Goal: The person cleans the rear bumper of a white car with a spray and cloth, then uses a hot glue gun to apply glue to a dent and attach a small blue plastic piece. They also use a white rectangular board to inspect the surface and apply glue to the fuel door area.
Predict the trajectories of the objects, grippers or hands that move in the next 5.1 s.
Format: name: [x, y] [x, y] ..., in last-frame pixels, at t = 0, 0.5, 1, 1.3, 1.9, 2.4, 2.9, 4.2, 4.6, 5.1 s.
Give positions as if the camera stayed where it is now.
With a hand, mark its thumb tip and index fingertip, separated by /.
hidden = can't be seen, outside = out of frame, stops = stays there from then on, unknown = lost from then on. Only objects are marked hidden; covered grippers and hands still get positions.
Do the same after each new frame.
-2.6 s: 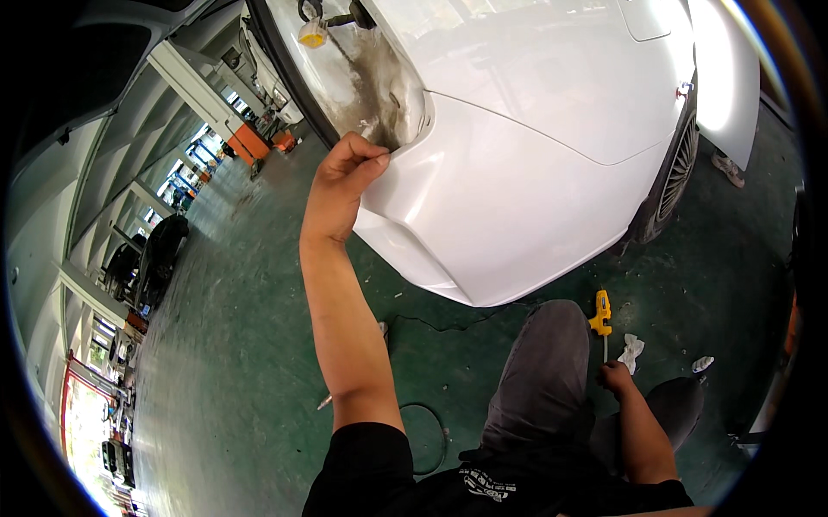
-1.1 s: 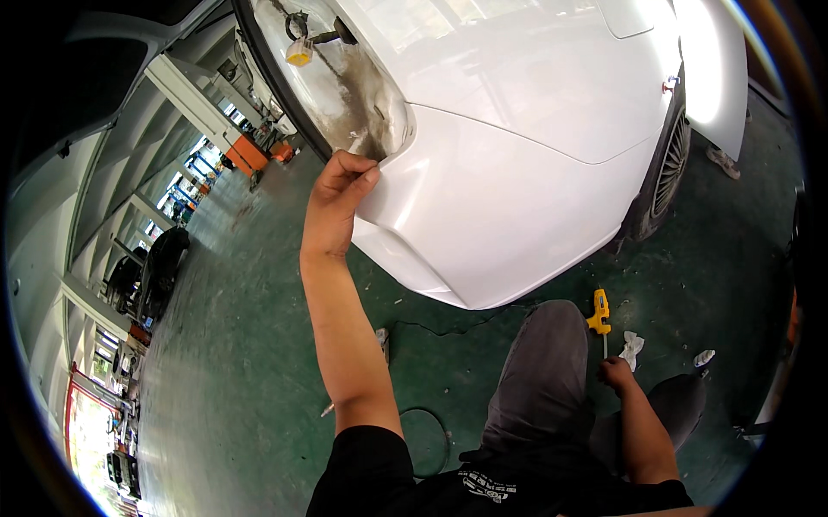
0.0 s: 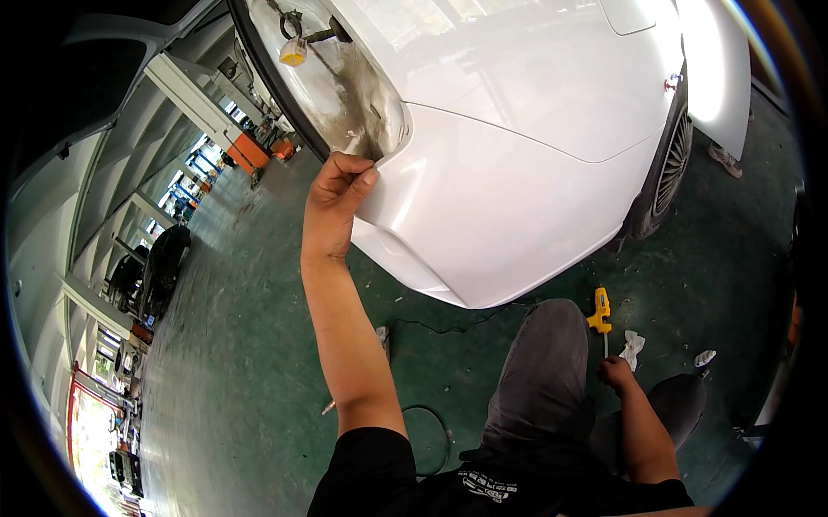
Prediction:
left hand: [375, 173]/[368, 169] [381, 176]/[368, 170] [380, 174]/[367, 168] [381, 173]/[368, 166] [384, 173]/[369, 165] [383, 171]/[371, 163] [383, 178]/[368, 170] [354, 177]/[345, 178] [364, 175]/[353, 185] [361, 186]/[350, 187]
right hand: [602, 364]/[598, 366] [601, 364]/[598, 366] [600, 364]/[597, 365] [601, 363]/[598, 365] [601, 363]/[598, 365] [603, 364]/[599, 365] [600, 365]/[597, 367] [588, 358]/[589, 357] [684, 167]/[683, 154] [677, 86]/[670, 73]

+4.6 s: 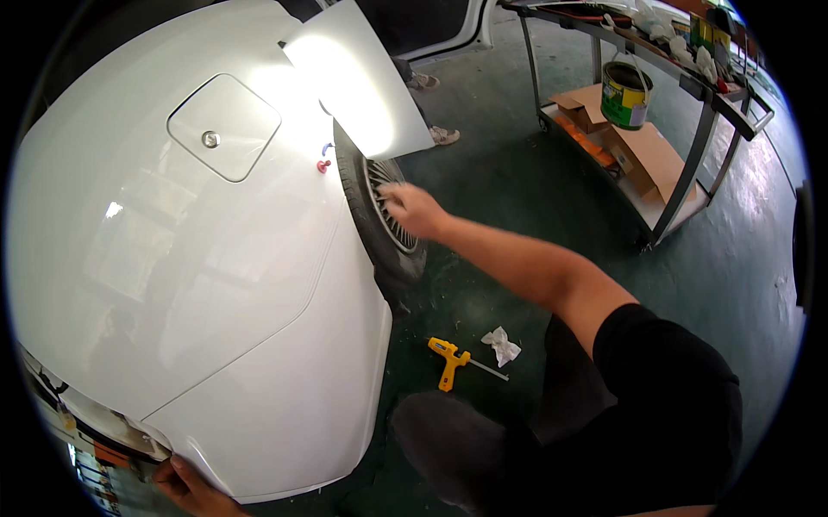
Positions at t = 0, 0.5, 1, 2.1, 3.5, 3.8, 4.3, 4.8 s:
left hand: [179, 458]/[183, 465] [185, 468]/[182, 470] [180, 464]/[184, 469] [188, 438]/[182, 455] stops
right hand: [393, 206]/[385, 195] [340, 148]/[329, 141] [343, 151]/[329, 144] [354, 123]/[354, 124] [349, 120]/[353, 124] [347, 120]/[349, 126] stops

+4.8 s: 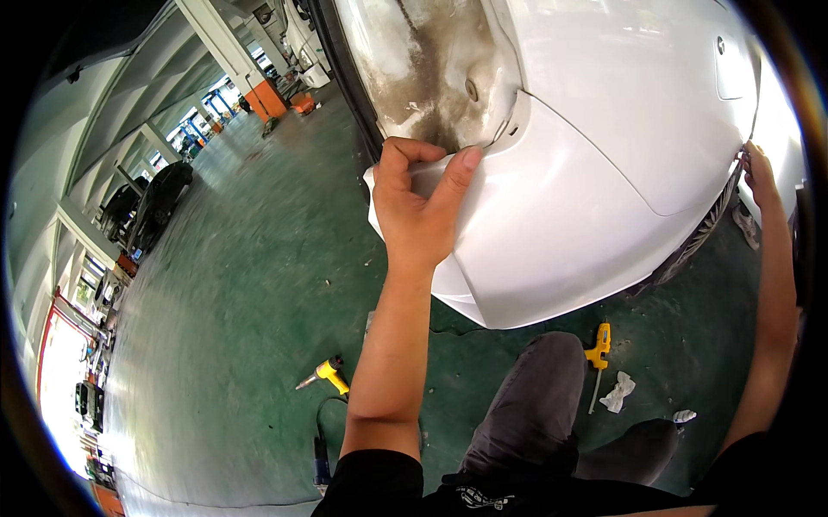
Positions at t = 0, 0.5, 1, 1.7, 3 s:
left hand: [474, 157]/[436, 163] [476, 157]/[437, 161] [472, 155]/[439, 161] [474, 155]/[441, 161] [357, 133]/[359, 142]
right hand: [746, 141]/[743, 146] [745, 144]/[743, 149] [745, 145]/[743, 151] [747, 144]/[744, 147] [607, 471]/[604, 478]

